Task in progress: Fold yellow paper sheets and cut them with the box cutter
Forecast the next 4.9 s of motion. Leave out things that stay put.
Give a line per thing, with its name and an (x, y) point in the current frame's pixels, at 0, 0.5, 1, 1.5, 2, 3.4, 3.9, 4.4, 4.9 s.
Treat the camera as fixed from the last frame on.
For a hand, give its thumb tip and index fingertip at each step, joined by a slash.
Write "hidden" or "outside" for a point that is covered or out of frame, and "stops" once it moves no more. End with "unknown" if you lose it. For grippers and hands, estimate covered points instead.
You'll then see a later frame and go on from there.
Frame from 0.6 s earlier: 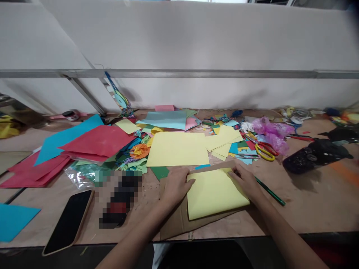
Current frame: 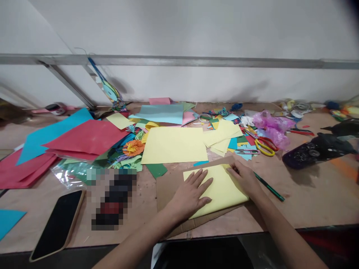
yellow paper sheet: (217, 190) (216, 189) (215, 189) (215, 184) (214, 186) (208, 186) stops
left hand: (210, 199)/(212, 179) (212, 204)/(214, 182) (211, 209)/(215, 184) (211, 209)/(216, 184) (210, 210)/(215, 183) (199, 209)/(205, 189) (191, 181)/(194, 171) (191, 177)/(194, 169) (193, 173)/(195, 175)
right hand: (228, 168)/(232, 171) (228, 167)/(232, 172) (227, 168)/(232, 171) (220, 228)/(212, 202) (229, 229)/(224, 204) (245, 192)/(240, 181) (225, 171)/(223, 168) (226, 171)/(221, 166) (225, 169)/(221, 163)

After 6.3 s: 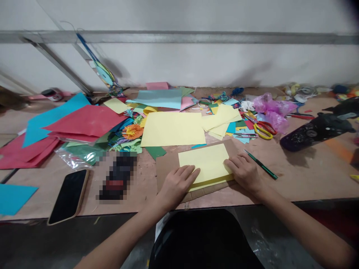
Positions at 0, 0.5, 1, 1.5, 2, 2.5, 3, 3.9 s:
left hand: (189, 177)/(199, 170) (190, 180)/(198, 174) (187, 181)/(196, 176) (183, 182)/(191, 179) (183, 181)/(191, 180) (180, 183)/(190, 180) (180, 184)/(190, 181) (196, 177)/(200, 179)
right hand: (231, 163)/(224, 165) (234, 169)/(225, 166) (234, 170)/(227, 171) (236, 172)/(227, 170) (237, 172)/(227, 170) (237, 173)/(227, 170) (239, 175)/(227, 171) (241, 177)/(228, 170)

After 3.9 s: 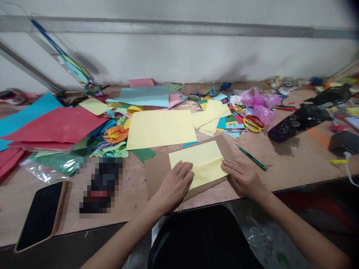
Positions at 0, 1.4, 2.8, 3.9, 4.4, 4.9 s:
yellow paper sheet: (198, 164) (197, 164) (199, 165) (209, 180) (206, 167) (207, 167)
left hand: (189, 176)/(193, 178) (203, 203)/(208, 177) (176, 163)/(167, 135) (185, 199)/(195, 179) (182, 171)/(179, 179) (183, 170)/(181, 166)
right hand: (233, 171)/(220, 166) (215, 178)/(211, 161) (219, 153)/(214, 130) (230, 176)/(223, 170) (226, 164)/(225, 168) (225, 163)/(232, 169)

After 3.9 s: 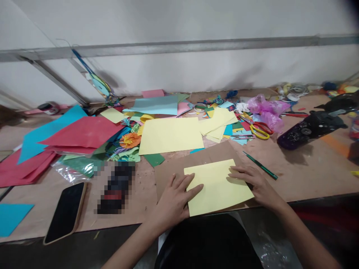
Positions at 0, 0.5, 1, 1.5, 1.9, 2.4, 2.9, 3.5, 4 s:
yellow paper sheet: (216, 187) (213, 174) (214, 173) (212, 174) (212, 173) stops
left hand: (192, 206)/(202, 186) (189, 177)/(186, 185) (190, 175)/(188, 172) (189, 175)/(188, 169) (190, 175)/(190, 169) (203, 180)/(210, 179) (213, 200)/(217, 180) stops
right hand: (238, 184)/(230, 177) (233, 171)/(232, 175) (232, 170)/(240, 177) (232, 170)/(242, 177) (231, 169)/(239, 176) (231, 169)/(239, 176) (230, 168)/(237, 175) (231, 167)/(237, 175) (229, 185)/(226, 168)

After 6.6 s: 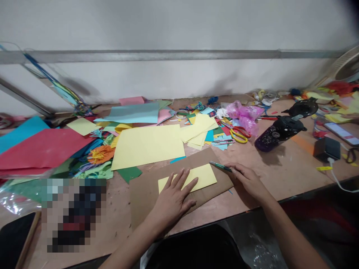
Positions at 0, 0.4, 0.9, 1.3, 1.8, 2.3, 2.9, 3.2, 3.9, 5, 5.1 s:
yellow paper sheet: (188, 180) (188, 181) (187, 180) (187, 181) (187, 181) (187, 181) (188, 182) (189, 177) (190, 176) (195, 176) (195, 176)
green box cutter: (225, 169) (225, 172) (231, 182) (231, 184) (227, 185) (226, 186) (222, 188) (222, 182) (215, 184) stops
left hand: (194, 198)/(197, 179) (194, 198)/(197, 179) (197, 201)/(199, 180) (197, 202)/(198, 180) (198, 203)/(198, 180) (206, 204)/(207, 181) (206, 201)/(208, 179) (201, 184)/(203, 172) (201, 187)/(204, 172) (193, 187)/(200, 175) unknown
right hand: (232, 169)/(224, 167) (230, 172)/(223, 171) (232, 184)/(228, 181) (232, 185)/(228, 183) (230, 186)/(225, 186) (229, 187)/(225, 185) (225, 189)/(221, 187) (225, 183)/(220, 181) (217, 186)/(212, 183) stops

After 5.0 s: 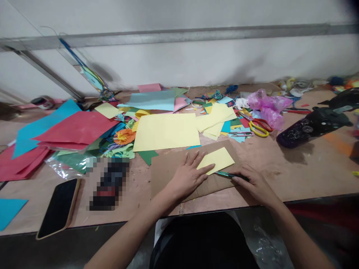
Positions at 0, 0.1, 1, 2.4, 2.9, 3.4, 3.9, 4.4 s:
green box cutter: (231, 176) (230, 175) (231, 175) (221, 177) (214, 182) (209, 184) (203, 192) (218, 173)
right hand: (233, 176)/(227, 174) (233, 176)/(227, 174) (234, 176)/(229, 174) (222, 179)/(217, 176) (215, 183)/(210, 181) (212, 185)/(207, 183) (210, 192)/(205, 191) (224, 175)/(217, 173)

